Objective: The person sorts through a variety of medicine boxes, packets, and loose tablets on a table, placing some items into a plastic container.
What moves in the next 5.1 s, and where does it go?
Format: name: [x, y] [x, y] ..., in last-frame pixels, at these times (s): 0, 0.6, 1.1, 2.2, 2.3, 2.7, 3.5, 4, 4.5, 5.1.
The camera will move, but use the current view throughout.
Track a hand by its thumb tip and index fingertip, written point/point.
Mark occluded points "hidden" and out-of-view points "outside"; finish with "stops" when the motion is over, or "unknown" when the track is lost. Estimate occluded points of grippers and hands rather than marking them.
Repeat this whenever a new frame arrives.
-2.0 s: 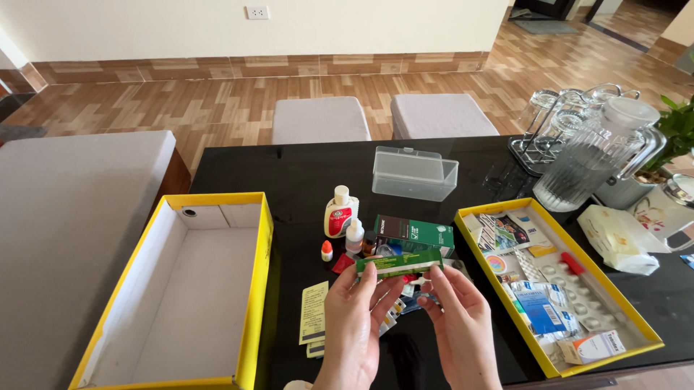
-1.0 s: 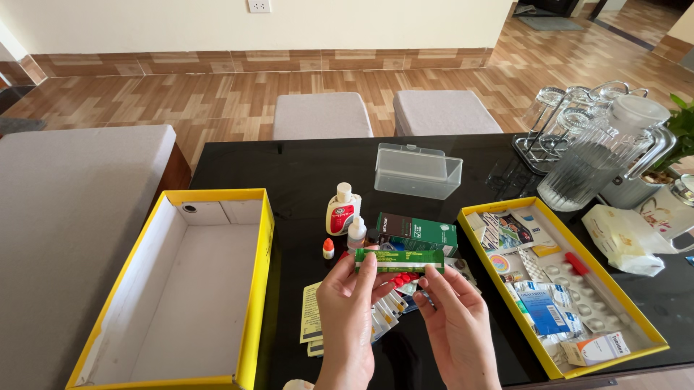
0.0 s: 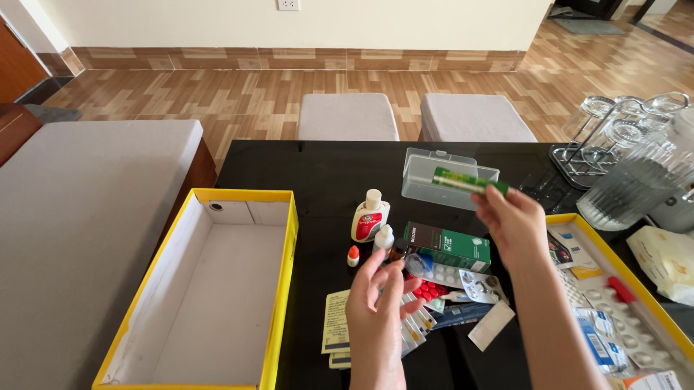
green stick sachet: [470, 182] [444, 151] [462, 180] [483, 249] stops
clear plastic container with hinged lid: [447, 181] [435, 178] [437, 185] [487, 210] stops
green Betadine box: [447, 246] [447, 246] [447, 246] [447, 246] [447, 246] [444, 248] [443, 224] [462, 207] [484, 219] [472, 256]
left hand: [393, 263]/[382, 252] [389, 266]/[382, 254] [387, 266]/[384, 260] [384, 269]/[389, 264] [384, 275]/[390, 266] [381, 275]/[387, 268] [382, 272]/[389, 269] [385, 273]/[393, 270] [413, 277]/[414, 273] [468, 287]/[449, 259]
right hand: [491, 187]/[484, 189] [465, 157]/[465, 156] [473, 186]/[472, 185] [490, 255]/[488, 243] [483, 266]/[482, 252] [460, 265]/[472, 237] [456, 247]/[472, 218] [478, 243]/[496, 208] [499, 273]/[513, 241] [461, 299]/[502, 280]

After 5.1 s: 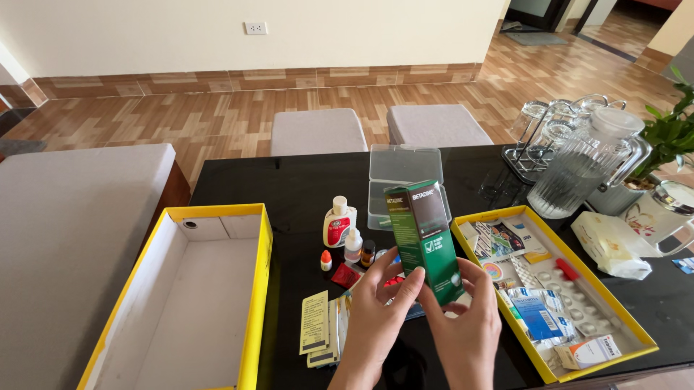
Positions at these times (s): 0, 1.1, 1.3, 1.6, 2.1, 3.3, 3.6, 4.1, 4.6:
green Betadine box: [424, 243] [395, 234] [395, 234] [399, 234] [418, 242] [409, 231] stops
left hand: [420, 270]/[407, 248] [372, 254]/[382, 239] [374, 254]/[382, 240] [375, 256]/[382, 238] [394, 264]/[402, 254] [391, 259]/[389, 237] stops
right hand: [421, 284]/[457, 264] [385, 304]/[418, 256] [385, 305]/[419, 257] [384, 304]/[420, 259] [400, 296]/[419, 277] [418, 292]/[418, 259] [423, 292]/[419, 257] stops

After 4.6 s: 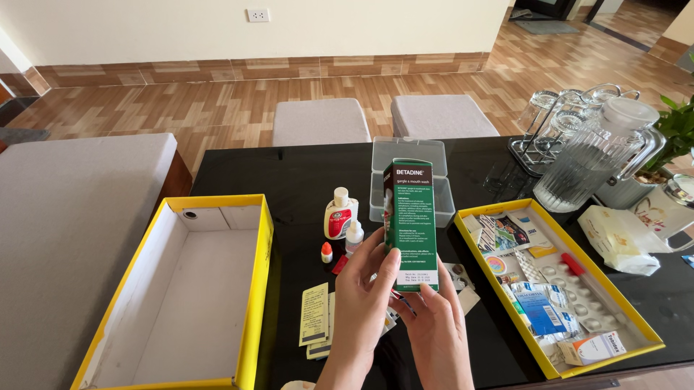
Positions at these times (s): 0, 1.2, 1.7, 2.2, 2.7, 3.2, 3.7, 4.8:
green Betadine box: [411, 224] [558, 206] [556, 222] [548, 225] [543, 226] stops
silver blister pack with purple print: [457, 276] [457, 276] [457, 276] [457, 276] [457, 276] [457, 276] [445, 275] [407, 261]
left hand: [394, 252]/[391, 230] [391, 250]/[378, 240] [392, 249]/[380, 239] [390, 249]/[380, 240] [391, 249]/[383, 240] [389, 255]/[382, 246] [386, 261]/[387, 252] [389, 259]/[400, 262]
right hand: [428, 288]/[423, 251] [554, 246]/[598, 220] [553, 257]/[592, 234] [547, 261]/[583, 237] [545, 261]/[572, 237] [544, 255]/[574, 229] [440, 290]/[448, 268] [466, 266]/[449, 261]

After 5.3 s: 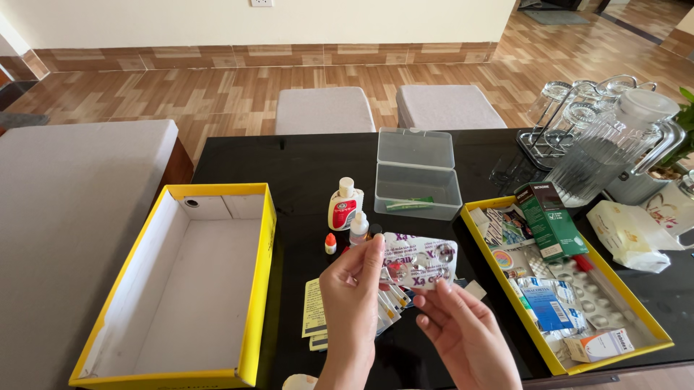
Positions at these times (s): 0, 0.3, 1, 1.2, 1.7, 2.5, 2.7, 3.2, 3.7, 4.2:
silver blister pack with purple print: [419, 261] [423, 263] [433, 256] [434, 256] [434, 254] [431, 256] [432, 256] [428, 260] [428, 266] [450, 255]
left hand: [378, 241]/[392, 246] [382, 244]/[393, 247] [389, 247]/[408, 239] [396, 250]/[413, 242] [399, 252]/[417, 246] [399, 256]/[402, 240] [401, 258]/[401, 240] [398, 255]/[405, 244] [399, 255]/[408, 247] [397, 250]/[396, 240]
right hand: [450, 287]/[431, 284] [445, 290]/[429, 289] [456, 287]/[440, 280] [457, 285]/[441, 278] [468, 283]/[440, 276] [463, 287]/[448, 274] [457, 287]/[450, 267] [439, 298]/[453, 258] [438, 296]/[448, 265] [474, 280]/[454, 268]

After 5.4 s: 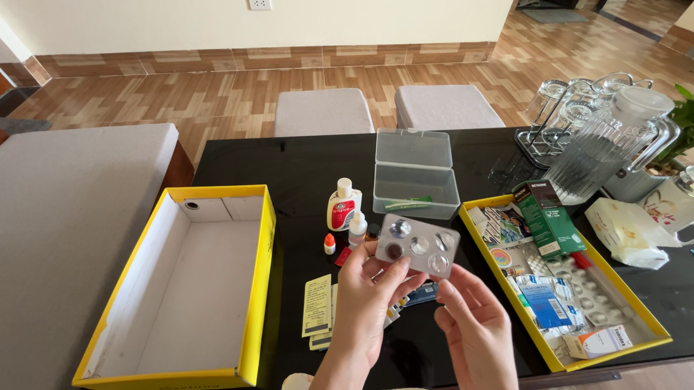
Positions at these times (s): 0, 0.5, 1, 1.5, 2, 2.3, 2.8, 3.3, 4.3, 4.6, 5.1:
silver blister pack with purple print: [418, 246] [419, 248] [437, 250] [426, 236] [407, 220] [412, 219] [421, 249] [424, 289] [417, 269] [422, 269] [433, 267]
left hand: [406, 259]/[398, 250] [412, 263]/[402, 255] [395, 242]/[423, 263] [396, 250]/[409, 250] [389, 247]/[400, 240] [393, 247]/[402, 241] [390, 279]/[402, 255] [411, 265]/[420, 264] [402, 257]/[407, 249] [406, 258]/[411, 249] [407, 258]/[417, 248]
right hand: [446, 288]/[444, 268] [442, 280]/[437, 272] [471, 267]/[461, 260] [460, 233]/[453, 226] [438, 257]/[430, 241] [443, 258]/[431, 250] [466, 239]/[454, 238] [430, 247]/[427, 237] [455, 246]/[438, 242] [460, 243]/[443, 241] [477, 239]/[461, 241]

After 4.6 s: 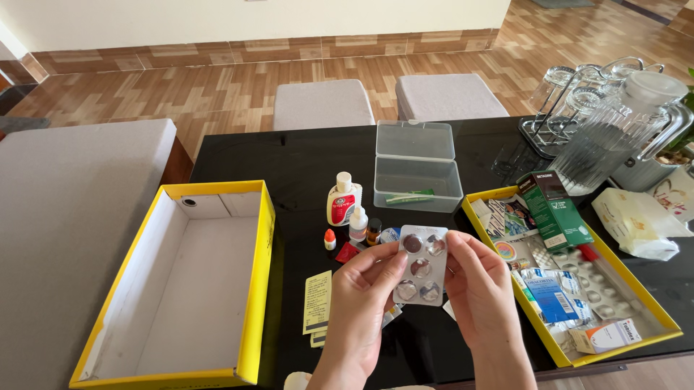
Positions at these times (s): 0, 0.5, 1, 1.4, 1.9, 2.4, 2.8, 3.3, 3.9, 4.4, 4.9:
silver blister pack with purple print: [420, 265] [430, 264] [432, 265] [433, 266] [435, 271] [436, 271] [423, 265] [398, 251] [515, 261] [538, 282] [532, 276]
left hand: [403, 255]/[408, 246] [403, 255]/[414, 244] [405, 256]/[415, 245] [407, 258]/[417, 248] [409, 258]/[418, 248] [410, 260]/[420, 249] [402, 255]/[409, 245] [377, 247]/[384, 235] [389, 250]/[392, 241] [361, 253]/[370, 244] [366, 257]/[375, 249]
right hand: [459, 238]/[441, 236] [476, 235]/[459, 237] [477, 236]/[465, 238] [478, 235]/[467, 240] [481, 240]/[474, 244] [483, 241]/[474, 245] [457, 241]/[449, 235] [429, 266]/[421, 260] [540, 282]/[539, 275] [564, 291]/[571, 291] [529, 271]/[541, 255]

